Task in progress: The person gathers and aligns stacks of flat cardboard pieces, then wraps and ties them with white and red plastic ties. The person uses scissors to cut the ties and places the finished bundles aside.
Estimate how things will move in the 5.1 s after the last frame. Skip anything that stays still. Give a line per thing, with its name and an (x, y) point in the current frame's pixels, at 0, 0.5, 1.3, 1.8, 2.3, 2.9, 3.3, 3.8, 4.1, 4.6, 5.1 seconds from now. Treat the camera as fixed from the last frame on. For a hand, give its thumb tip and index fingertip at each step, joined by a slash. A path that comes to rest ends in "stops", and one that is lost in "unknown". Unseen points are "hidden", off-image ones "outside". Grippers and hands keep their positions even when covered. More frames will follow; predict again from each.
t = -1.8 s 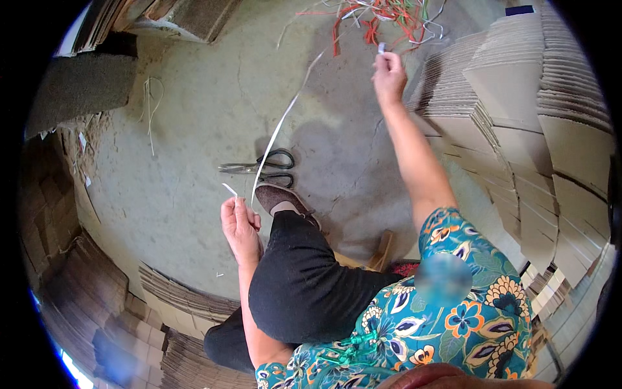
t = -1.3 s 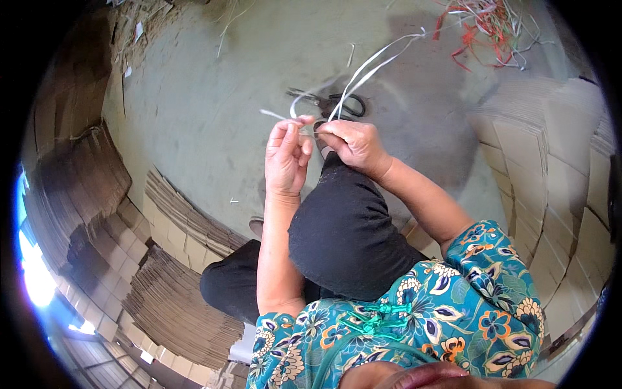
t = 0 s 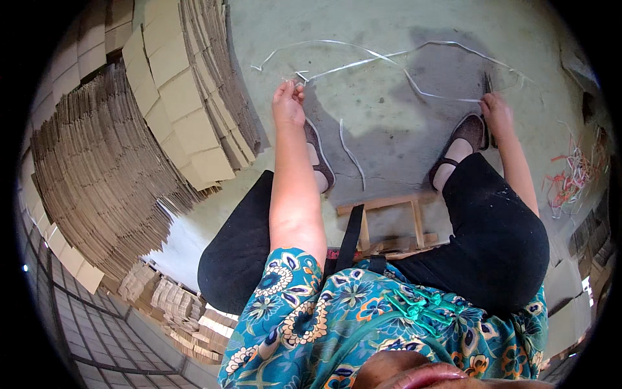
white plastic tie: (398, 53) (392, 54) (371, 61) stops
white plastic tie: (374, 53) (392, 45) (360, 15) stops
thick stack of flat cardboard: (185, 97) (185, 97) (185, 97) (185, 97) (199, 100) (190, 114) (191, 114) (191, 109) (187, 114) (195, 100) (222, 91)
left hand: (290, 81)/(289, 82) (275, 73)/(276, 75) (206, 66)/(197, 57) (206, 137)/(200, 141) (177, 135)/(174, 144) (180, 124)/(174, 139) (181, 125)/(176, 135) (181, 126)/(179, 131) (177, 137)/(170, 138) (187, 111)/(186, 105) (180, 114)/(172, 119)
right hand: (482, 102)/(485, 101) (504, 80)/(506, 78) (453, 49)/(449, 27) (316, 85)/(307, 69) (235, 91)/(250, 60) (229, 93)/(253, 71) (233, 94)/(259, 71) (235, 91)/(255, 75) (238, 92)/(254, 76) (244, 78)/(255, 74) (257, 52)/(260, 59)

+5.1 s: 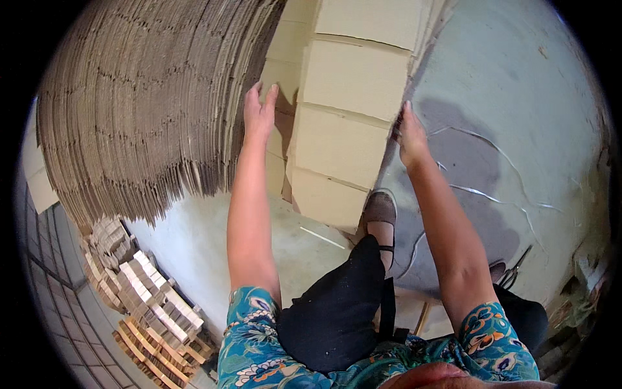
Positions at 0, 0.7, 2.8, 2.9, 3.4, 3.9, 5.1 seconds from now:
thick stack of flat cardboard: (345, 107) (350, 111) (339, 119) (343, 118) (374, 103) (477, 69) (520, 156)
left hand: (279, 89)/(258, 82) (280, 107)/(260, 108) (295, 71)/(270, 50) (297, 79)/(272, 56) outside outside unknown
right hand: (407, 104)/(394, 105) (406, 108)/(389, 115) (395, 81)/(375, 86) (397, 87)/(375, 90) (504, 68)/(478, 52) unknown

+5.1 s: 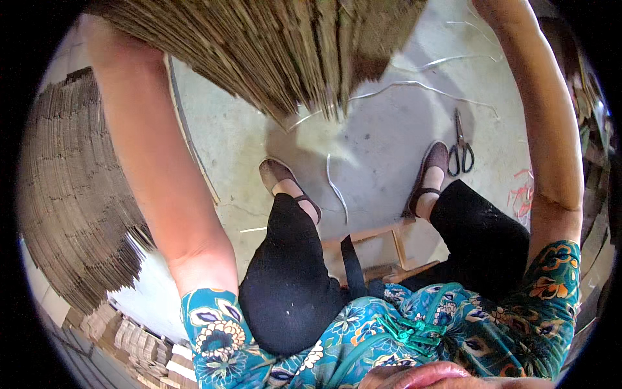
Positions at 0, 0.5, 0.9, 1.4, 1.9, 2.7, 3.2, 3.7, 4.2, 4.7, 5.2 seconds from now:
thick stack of flat cardboard: (296, 44) (371, 103) (361, 92) (364, 82) (357, 79) (357, 70) stops
left hand: outside (305, 66)/(323, 69) (338, 102)/(298, 75) (397, 134)/(385, 77) (410, 158)/(420, 112) (412, 162)/(418, 112) (414, 163)/(422, 114) (415, 164)/(425, 115) (421, 164)/(431, 117) (424, 165)/(435, 118) (424, 166)/(437, 119)

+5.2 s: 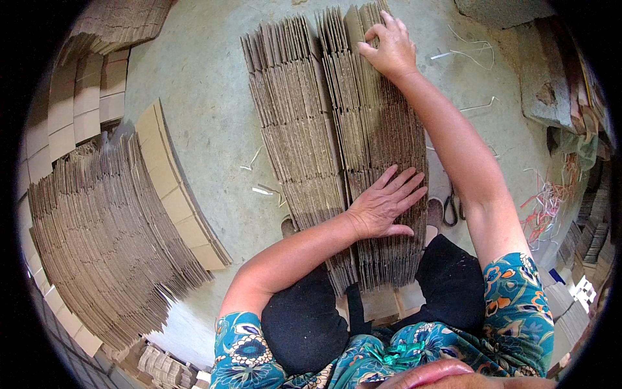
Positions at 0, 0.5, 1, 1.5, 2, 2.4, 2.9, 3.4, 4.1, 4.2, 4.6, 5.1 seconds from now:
thick stack of flat cardboard: (342, 146) (343, 147) (343, 145) (346, 146) (346, 148) (349, 149) (347, 151) (346, 152) (352, 150) (352, 156) (366, 155) (377, 153)
right hand: (361, 43)/(369, 38) (350, 43)/(359, 39) (335, 49)/(351, 35) (317, 52)/(343, 43) (324, 49)/(336, 40) (326, 45)/(330, 33) (309, 52)/(326, 40) (293, 51)/(313, 46) (280, 62)/(308, 40) (291, 62)/(307, 37) (320, 51)/(315, 37) (327, 46)/(322, 32)

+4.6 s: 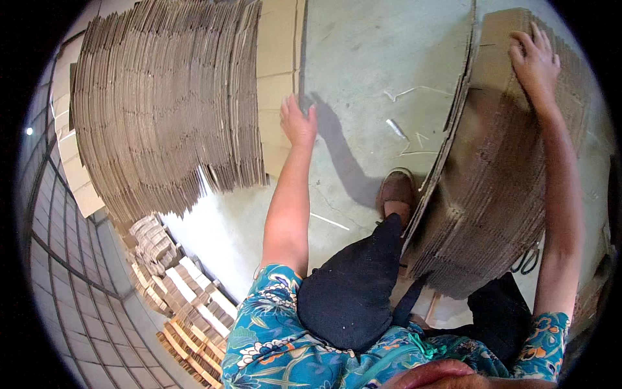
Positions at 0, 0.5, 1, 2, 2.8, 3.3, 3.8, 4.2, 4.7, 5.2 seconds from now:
thick stack of flat cardboard: (501, 160) (506, 165) (503, 163) (500, 163) (500, 160) (498, 164) (496, 167) (501, 177) (509, 172) (507, 177)
thin bunch of flat cardboard: (280, 78) (279, 83) (266, 75) (270, 77) (247, 84) (274, 78) (247, 81) (327, 108) (389, 65) (438, 138)
left hand: (314, 106)/(292, 93) (299, 115)/(277, 99) (269, 116)/(255, 96) (289, 120)/(278, 94) (260, 124)/(247, 98) (294, 117)/(289, 95) (254, 119)/(249, 98) (313, 144)/(288, 101) (384, 79)/(353, 17) (412, 195)/(407, 156)

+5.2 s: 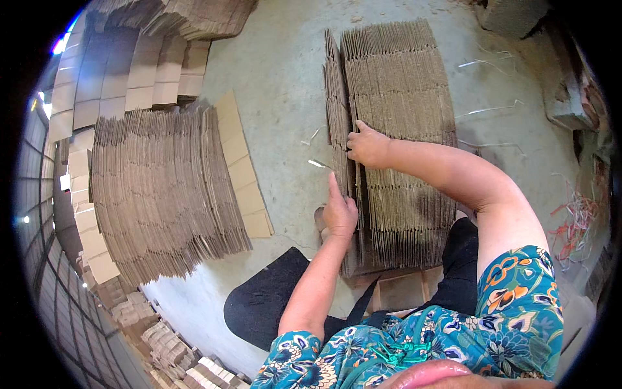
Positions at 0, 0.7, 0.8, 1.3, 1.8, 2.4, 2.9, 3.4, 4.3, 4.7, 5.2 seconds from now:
white plastic tie: (481, 111) (481, 111) (481, 111) (481, 111) (481, 111) (481, 111) (445, 126) (446, 111) (386, 110) (371, 113) (379, 116)
thick stack of flat cardboard: (403, 144) (395, 144) (398, 142) (387, 146) (386, 142) (388, 146) (385, 140) (382, 143) (396, 149) stops
left hand: (346, 200)/(327, 174) (360, 187)/(342, 170) (360, 181)/(345, 167) (351, 178)/(345, 167) (349, 169)/(340, 160) (358, 162)/(340, 152) (435, 185)/(445, 153) (436, 185)/(442, 156) (350, 144)/(351, 140) (323, 133)/(320, 130) (320, 154)/(319, 154)
right hand: (363, 160)/(358, 155) (431, 107)/(435, 89) (450, 114)/(462, 102) (421, 135)/(438, 112) (421, 138)/(437, 113) (426, 137)/(439, 113) (443, 126)/(440, 118) (450, 108)/(453, 108) (348, 134)/(346, 132) (348, 132)/(345, 129) (349, 130)/(348, 127)

